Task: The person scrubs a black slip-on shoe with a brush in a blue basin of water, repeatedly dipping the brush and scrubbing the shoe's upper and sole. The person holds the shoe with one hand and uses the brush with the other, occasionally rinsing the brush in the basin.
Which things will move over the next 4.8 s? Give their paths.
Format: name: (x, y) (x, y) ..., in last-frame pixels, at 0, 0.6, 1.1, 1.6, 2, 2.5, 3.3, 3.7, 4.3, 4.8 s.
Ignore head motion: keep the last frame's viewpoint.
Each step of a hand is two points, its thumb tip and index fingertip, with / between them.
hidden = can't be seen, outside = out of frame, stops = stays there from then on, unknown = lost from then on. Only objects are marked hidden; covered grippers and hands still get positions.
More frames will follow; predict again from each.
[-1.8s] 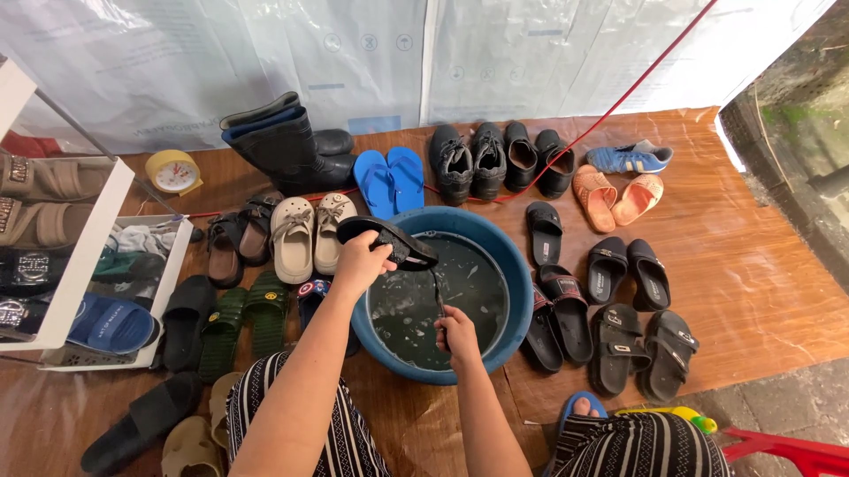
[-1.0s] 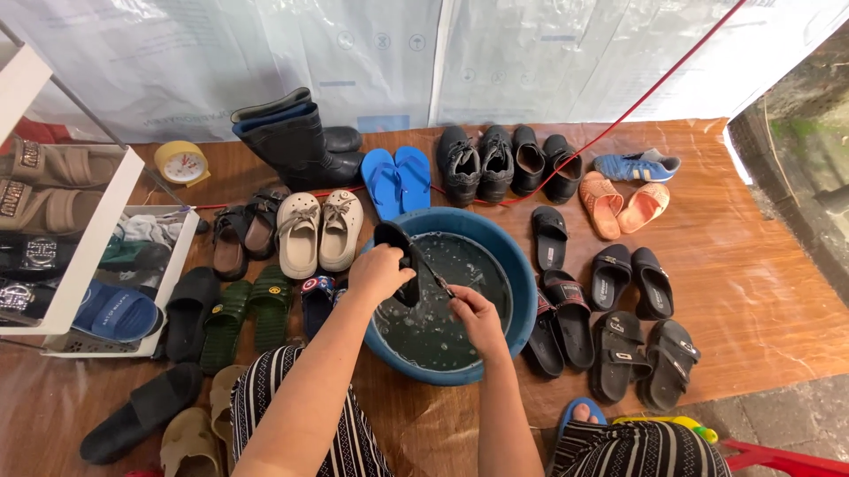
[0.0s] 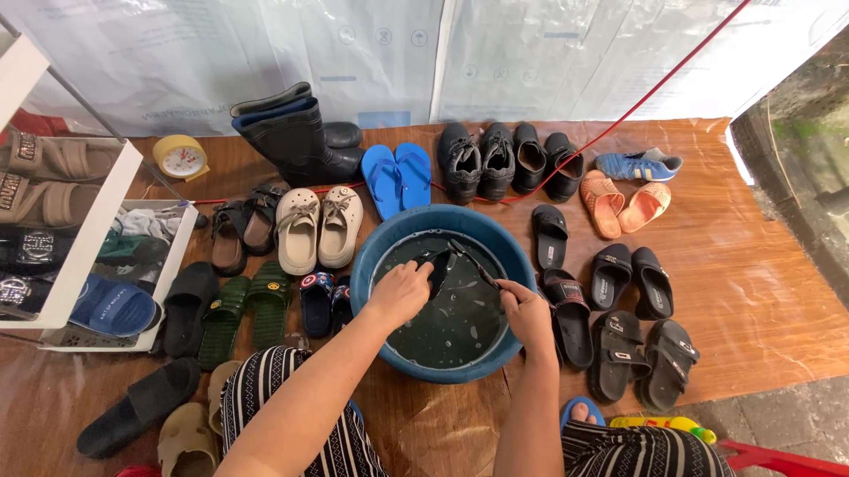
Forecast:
black slide sandal with white logo: (435, 270) (448, 273) (429, 235) (398, 250) (402, 246) (399, 246) (401, 259) (400, 256) (395, 246) (392, 243)
thin dark scrubbing brush: (476, 266) (487, 281) (474, 293) (469, 284) (438, 267) (460, 270) (421, 258) (432, 272) (435, 279) (440, 281)
left hand: (424, 281)/(421, 286) (433, 277)/(425, 277) (417, 262)/(409, 260) (394, 250)/(382, 248) (396, 246)/(385, 244) (393, 243)/(381, 240) (410, 267)/(404, 253) (405, 259)/(401, 248) (396, 245)/(386, 234) (391, 242)/(381, 232)
right hand: (509, 292)/(497, 279) (507, 303)/(497, 297) (496, 314)/(489, 308) (480, 314)/(476, 302) (451, 301)/(446, 287) (470, 302)/(467, 291) (444, 303)/(435, 276) (445, 309)/(438, 288) (443, 312)/(437, 293) (441, 316)/(440, 297)

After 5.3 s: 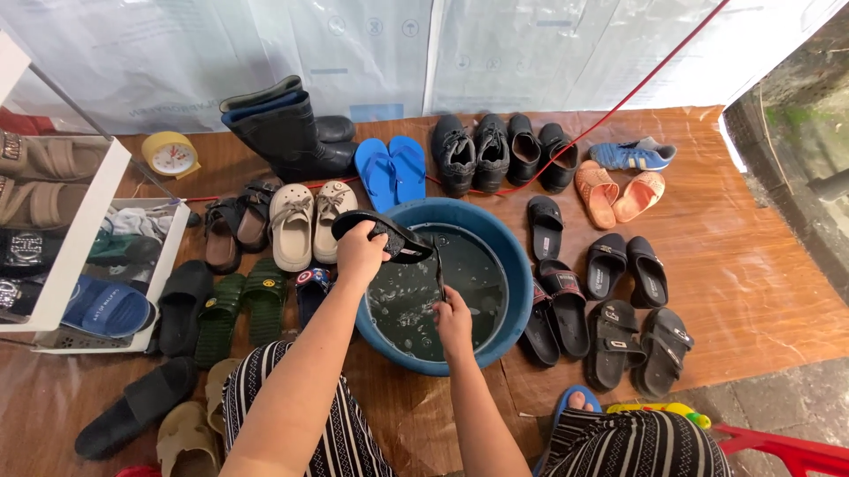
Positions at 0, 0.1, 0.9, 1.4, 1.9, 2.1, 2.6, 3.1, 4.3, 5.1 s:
black slide sandal with white logo: (386, 236) (385, 236) (389, 242) (391, 247) (391, 243) (385, 235) (384, 231) (381, 229) (380, 231) (426, 267)
thin dark scrubbing brush: (439, 272) (429, 262) (438, 248) (419, 252) (422, 261) (425, 263) (432, 262) (433, 265) (451, 279) (415, 271)
left hand: (382, 233)/(372, 225) (384, 233)/(373, 225) (393, 247)/(389, 237) (401, 255)/(399, 245) (395, 243)/(390, 232) (389, 237)/(382, 227) (382, 230)/(373, 220) (378, 228)/(370, 219) (376, 227)/(369, 223) (432, 272)/(425, 266)
right hand: (443, 306)/(439, 288) (439, 302)/(436, 284) (447, 291)/(443, 269) (439, 291)/(434, 267) (434, 299)/(429, 278) (434, 301)/(429, 279) (439, 301)/(435, 282) (440, 301)/(436, 282) (452, 309)/(450, 291) (439, 282)/(426, 285)

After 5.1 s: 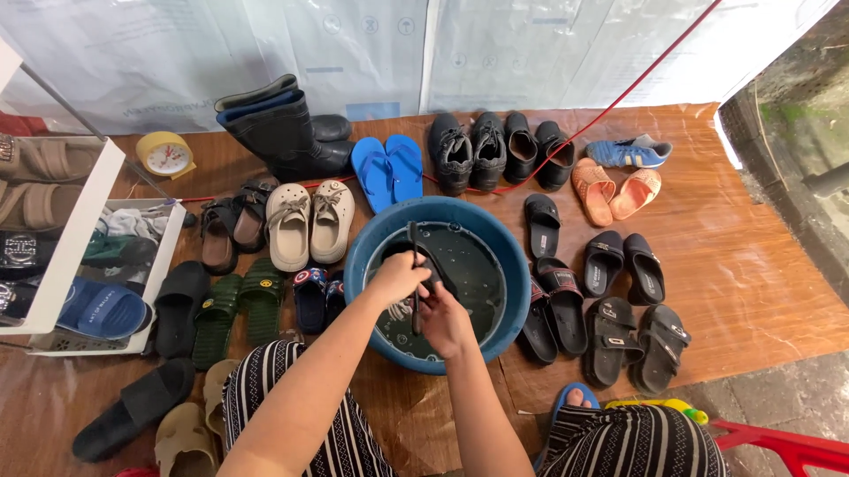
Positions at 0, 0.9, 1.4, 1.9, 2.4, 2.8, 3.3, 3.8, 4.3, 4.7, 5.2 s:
black slide sandal with white logo: (424, 268) (463, 264) (463, 267) (452, 268) (454, 268) (460, 268) (473, 268) (488, 262) (475, 268) (483, 268) (501, 263)
thin dark scrubbing brush: (414, 272) hidden hidden (424, 250) (447, 259) (451, 256) (443, 266) (441, 281) (452, 267) (452, 280) (447, 304)
left hand: (431, 272)/(424, 266) (397, 325)/(395, 326) (393, 309)/(390, 315) (405, 285)/(407, 265) (415, 296)/(428, 271) (420, 298)/(427, 271) (424, 306)/(426, 283) (429, 316)/(430, 297) (434, 302)/(434, 275) (432, 311)/(434, 288) (435, 332)/(436, 310)
right hand: (438, 282)/(425, 285) (482, 281)/(471, 284) (485, 281)/(474, 288) (474, 279)/(467, 287) (473, 276)/(465, 286) (481, 278)/(470, 289) (499, 277)/(489, 290) (512, 272)/(493, 269) (497, 278)/(472, 280) (514, 275)/(494, 275) (527, 274)/(510, 280)

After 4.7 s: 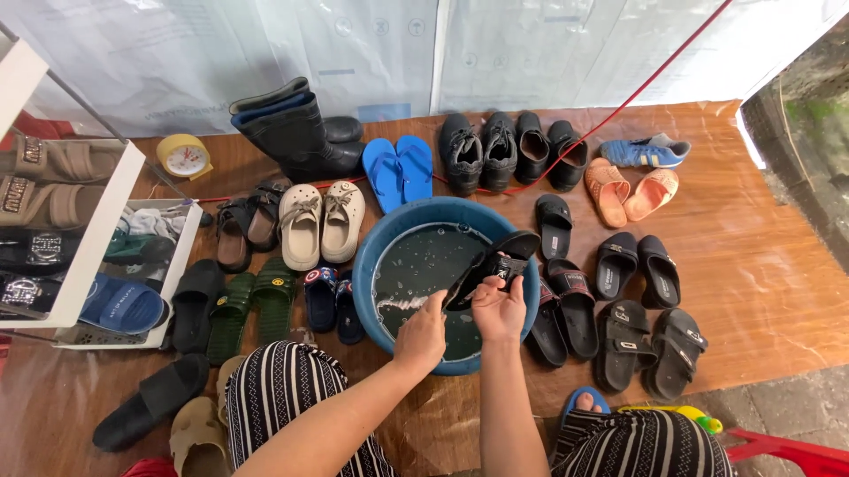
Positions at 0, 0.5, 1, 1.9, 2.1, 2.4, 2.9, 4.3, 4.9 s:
black slide sandal with white logo: (492, 269) (511, 264) (512, 264) (498, 273) (496, 268) (499, 274) (510, 269) (469, 283) (470, 272)
thin dark scrubbing brush: (460, 281) (456, 305) (456, 309) (438, 271) (470, 277) (459, 294) (471, 321) (430, 249) (438, 267)
left hand: (440, 313)/(442, 289) (443, 333)/(445, 311) (442, 344)/(446, 316) (433, 304)/(430, 288) (458, 301)/(459, 278) (447, 319)/(447, 301) (465, 344)/(465, 330) (434, 277)/(427, 276) (426, 286)/(424, 275)
right hand: (524, 276)/(503, 277) (537, 275)/(520, 281) (535, 278)/(521, 266) (528, 281)/(510, 286) (521, 281)/(502, 289) (527, 281)/(511, 279) (535, 281)/(518, 276) (464, 292)/(464, 286) (469, 285)/(469, 280)

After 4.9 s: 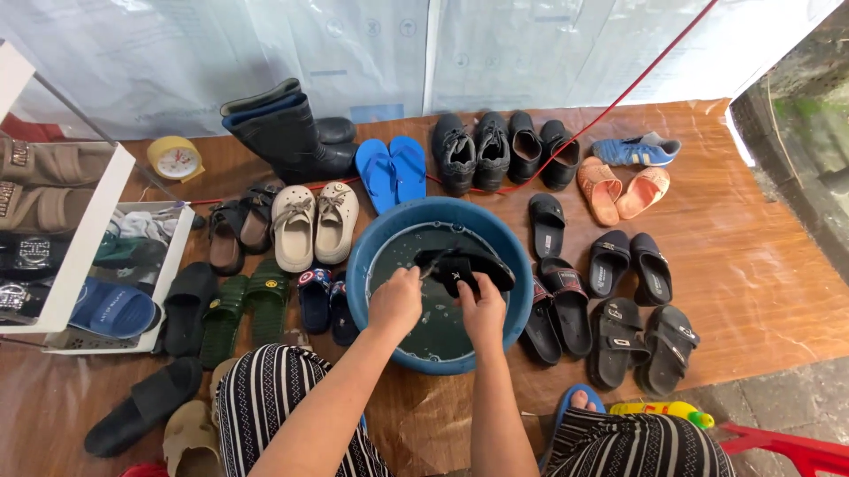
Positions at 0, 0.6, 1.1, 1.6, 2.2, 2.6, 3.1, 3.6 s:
black slide sandal with white logo: (464, 269) (480, 262) (483, 258) (487, 264) (474, 263) (479, 264) (486, 260) (476, 261)
thin dark scrubbing brush: (432, 264) (413, 261) hidden hidden (440, 253) (463, 259) (416, 251) (473, 264)
left hand: (420, 283)/(419, 272) (409, 281)/(407, 279) (402, 309)/(397, 314) (390, 282)/(391, 289) (420, 274)/(419, 274) (434, 277)/(436, 274) (407, 274)/(403, 277) (442, 280)/(446, 278)
right hand: (463, 282)/(464, 277) (482, 279)/(482, 274) (490, 277)/(489, 274) (490, 280)/(489, 276) (478, 280)/(478, 276) (487, 279)/(487, 275) (496, 279)/(496, 275) (483, 280)/(484, 277)

